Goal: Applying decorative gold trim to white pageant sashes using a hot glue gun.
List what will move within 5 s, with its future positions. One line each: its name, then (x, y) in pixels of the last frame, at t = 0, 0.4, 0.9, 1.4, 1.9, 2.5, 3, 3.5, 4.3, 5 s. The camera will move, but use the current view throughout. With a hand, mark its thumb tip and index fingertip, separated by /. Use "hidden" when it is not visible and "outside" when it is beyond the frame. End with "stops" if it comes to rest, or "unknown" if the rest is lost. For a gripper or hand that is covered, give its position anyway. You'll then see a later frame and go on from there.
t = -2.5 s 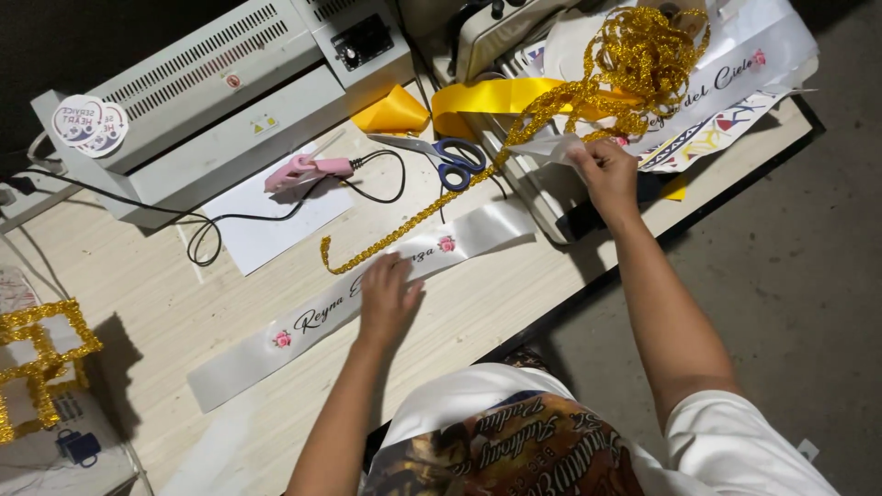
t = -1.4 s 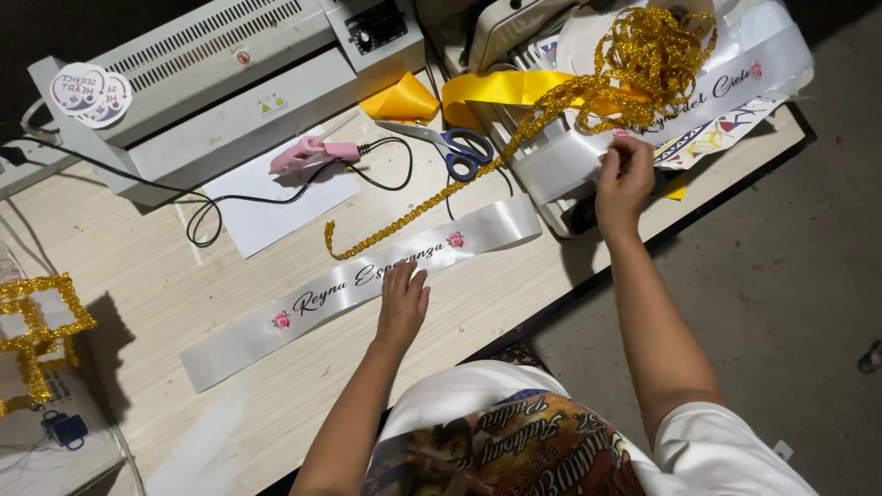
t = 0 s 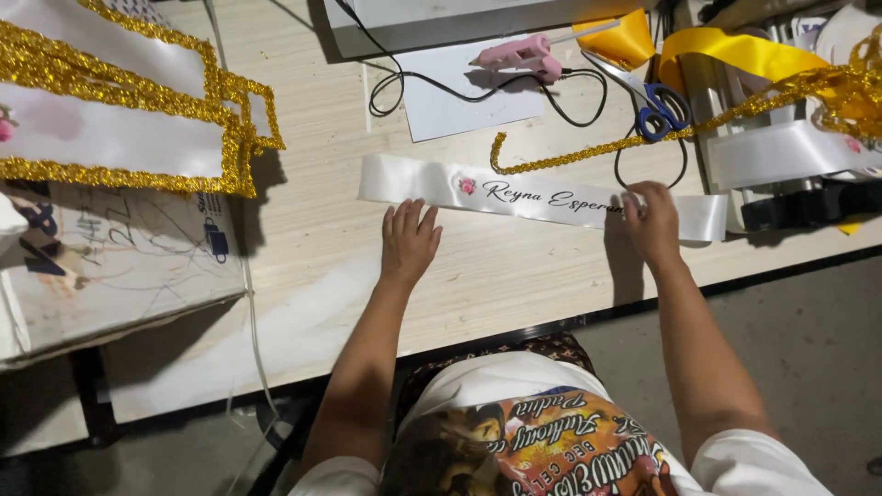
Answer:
white Reyna Esperanza sash: (543, 198) (538, 181) (541, 189) (551, 192) (553, 186) (547, 184) (543, 180) (545, 180) (557, 172) (549, 174)
pink hot glue gun: (521, 56) (521, 56) (521, 56) (521, 56) (521, 56) (521, 56) (529, 51) (521, 9) (514, 26) (482, 71)
left hand: (440, 229)/(433, 209) (431, 231)/(423, 213) (435, 222)/(422, 202) (441, 221)/(430, 212) (444, 218)/(430, 209) (437, 221)/(424, 208) (437, 220)/(427, 208) stops
right hand: (628, 201)/(630, 188) (652, 184)/(651, 178) (593, 203)/(583, 191) (609, 186)/(616, 170) (670, 188)/(674, 171) (575, 115)/(564, 93) (532, 67)/(536, 48) (518, 35)/(522, 7) (522, 47)/(517, 32) (485, 95)/(482, 69)

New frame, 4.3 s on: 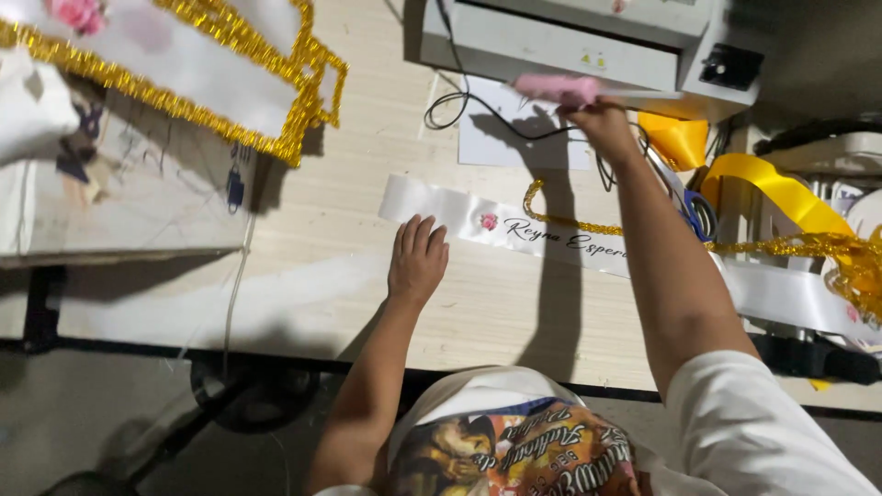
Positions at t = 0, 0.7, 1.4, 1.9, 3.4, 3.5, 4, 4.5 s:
white Reyna Esperanza sash: (562, 241) (554, 241) (589, 257) (594, 256) (606, 255) (606, 254) (599, 255) (595, 252)
pink hot glue gun: (562, 91) (518, 121) (444, 192) (421, 196) (427, 190) (433, 192) (402, 192) (393, 192)
left hand: (447, 244)/(442, 227) (440, 244)/(436, 228) (374, 194)/(357, 185) (393, 196)/(368, 174) (389, 193)/(368, 176) stops
right hand: (566, 114)/(566, 99) (522, 147)/(527, 123) (462, 206)/(457, 198) (444, 212)/(448, 200) (447, 202)/(450, 188) (452, 205)/(458, 191) (426, 203)/(430, 196) (415, 203)/(423, 194)

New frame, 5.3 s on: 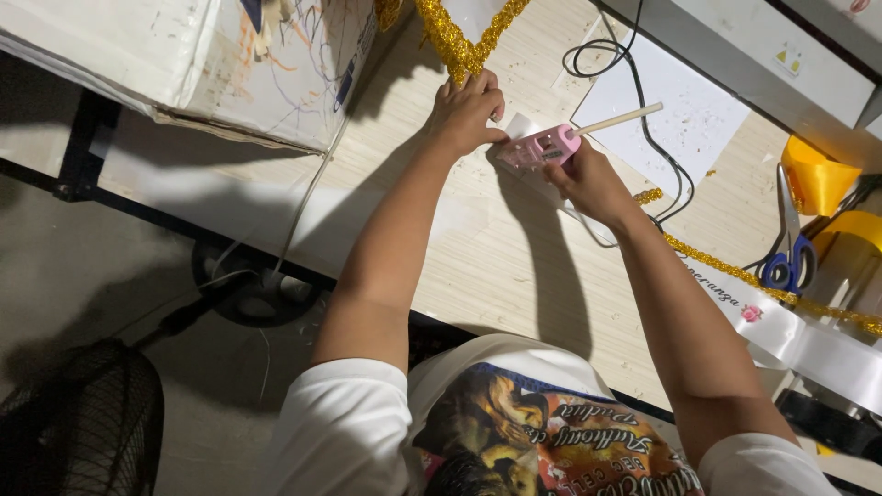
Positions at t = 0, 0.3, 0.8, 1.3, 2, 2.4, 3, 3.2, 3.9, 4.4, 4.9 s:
white Reyna Esperanza sash: (697, 277) (699, 277) (704, 279) (700, 279) (685, 272) (669, 254) (678, 235) (694, 238) (675, 269) (695, 273) (678, 263)
pink hot glue gun: (543, 149) (553, 153) (581, 168) (605, 182) (622, 208) (771, 209) (797, 164) (816, 169) stops
gold sequin trim: (761, 285) (761, 285) (761, 285) (761, 285) (761, 285) (761, 285) (761, 285) (761, 285) (761, 285) (763, 308) (750, 307)
left hand: (504, 143)/(494, 117) (506, 144)/(495, 117) (508, 142)/(497, 117) (507, 142)/(497, 116) (509, 139)/(499, 115) (506, 140)/(501, 121) (510, 126)/(504, 118) (543, 116)/(529, 95) (598, 273)/(619, 261) (627, 158)/(582, 151) (566, 149)/(552, 147)
right hand: (545, 167)/(552, 162) (555, 172)/(561, 165) (579, 185)/(585, 185) (595, 199)/(601, 199) (600, 228)/(613, 233) (723, 228)/(721, 220) (735, 184)/(747, 178) (722, 222)/(768, 217) (638, 289)/(646, 272) (653, 293)/(659, 277) (647, 287)/(652, 272)

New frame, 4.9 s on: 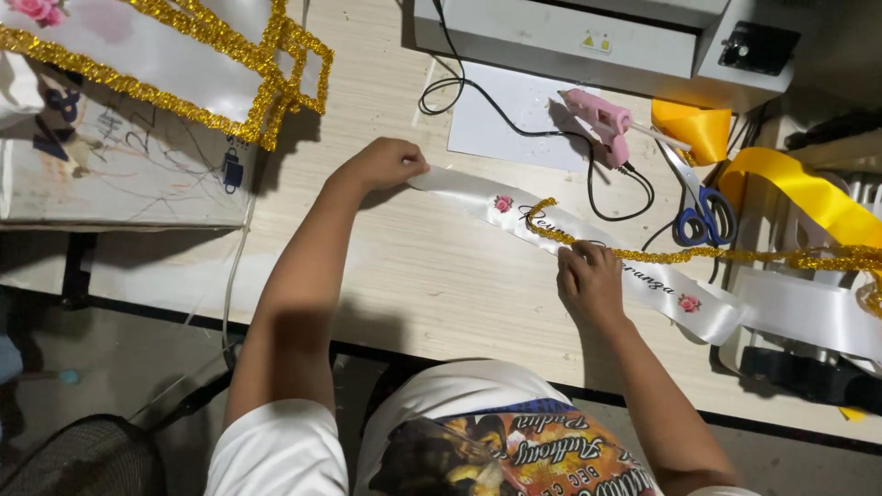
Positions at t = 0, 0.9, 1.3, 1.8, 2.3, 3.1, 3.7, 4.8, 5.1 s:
white Reyna Esperanza sash: (579, 234) (578, 235) (582, 257) (588, 260) (610, 265) (607, 259) (618, 265) (623, 272) (579, 267)
gold sequin trim: (703, 254) (704, 250) (698, 251) (695, 249) (684, 246) stops
white paper sheet: (521, 113) (521, 113) (521, 113) (521, 113) (515, 110) (502, 118) (494, 123) (507, 123) (502, 134)
left hand: (428, 169)/(422, 171) (457, 187)/(451, 191) (425, 227)/(422, 230) (437, 209)/(434, 199) (430, 211)/(427, 207) (419, 211)/(419, 208) (419, 213)/(418, 209) (420, 209)/(422, 206) (429, 207)/(426, 202)
right hand: (565, 265)/(563, 250) (600, 272)/(599, 258) (592, 277)/(591, 267) (606, 269)/(610, 264) (492, 161)/(487, 149) (465, 171)/(459, 165) (443, 189)/(435, 173) (429, 185)/(421, 172) (518, 205)/(519, 198)

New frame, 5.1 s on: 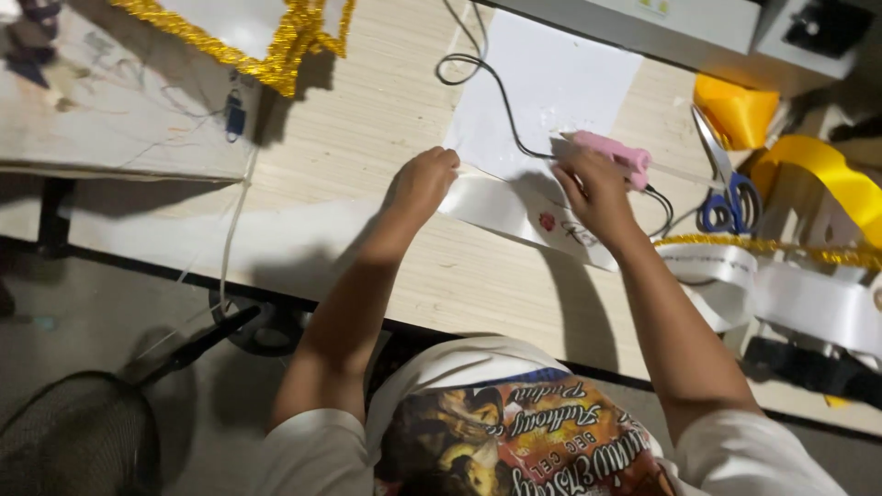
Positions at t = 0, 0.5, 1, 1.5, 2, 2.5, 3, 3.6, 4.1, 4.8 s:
white Reyna Esperanza sash: (606, 248) (654, 265) (635, 253) (625, 243) (621, 244) (632, 251) (638, 247) stops
gold sequin trim: (730, 241) (739, 247) (733, 241) (715, 285) (668, 259) (672, 259) (655, 256) stops
left hand: (455, 175)/(452, 170) (461, 181)/(462, 168) (469, 176)/(470, 160) (532, 295)/(535, 286) (492, 295)/(495, 291) (494, 288)/(495, 283) (471, 249)/(472, 249) (451, 215)/(448, 215) (451, 207)/(441, 206) (469, 243)/(479, 223)
right hand: (554, 179)/(555, 172) (607, 247)/(608, 234) (647, 253)/(649, 242) (615, 298)/(609, 295) (517, 239)/(516, 212) (534, 238)/(534, 212) (516, 245)/(514, 243) (511, 230)/(518, 231) stops

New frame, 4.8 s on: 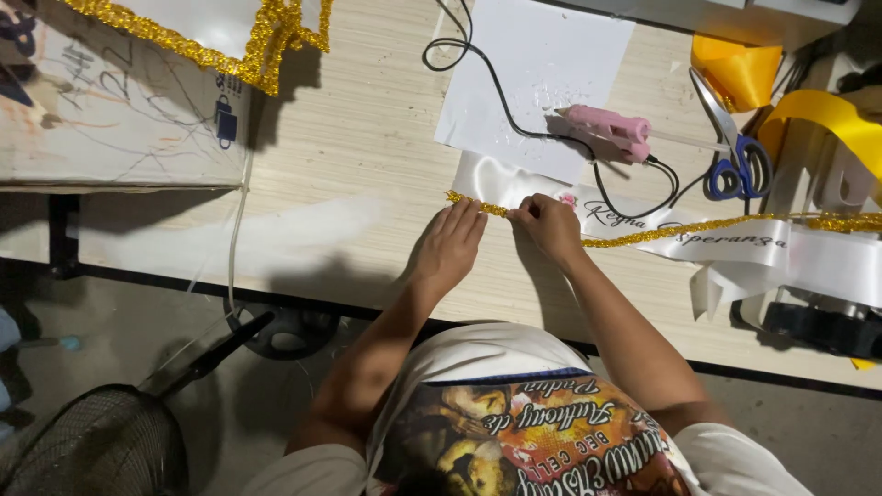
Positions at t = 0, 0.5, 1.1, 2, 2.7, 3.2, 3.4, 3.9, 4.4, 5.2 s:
left hand: (471, 234)/(481, 213) (465, 231)/(474, 208) (464, 229)/(480, 200) (467, 227)/(478, 197) (461, 232)/(465, 216) (441, 259)/(441, 239) (413, 255)/(403, 232) (468, 246)/(460, 213) (441, 222)/(429, 189) (428, 203)/(429, 193)
right hand: (509, 213)/(525, 219) (517, 214)/(524, 215) (517, 210)/(532, 208) (514, 234)/(506, 210) (515, 235)/(507, 214) stops

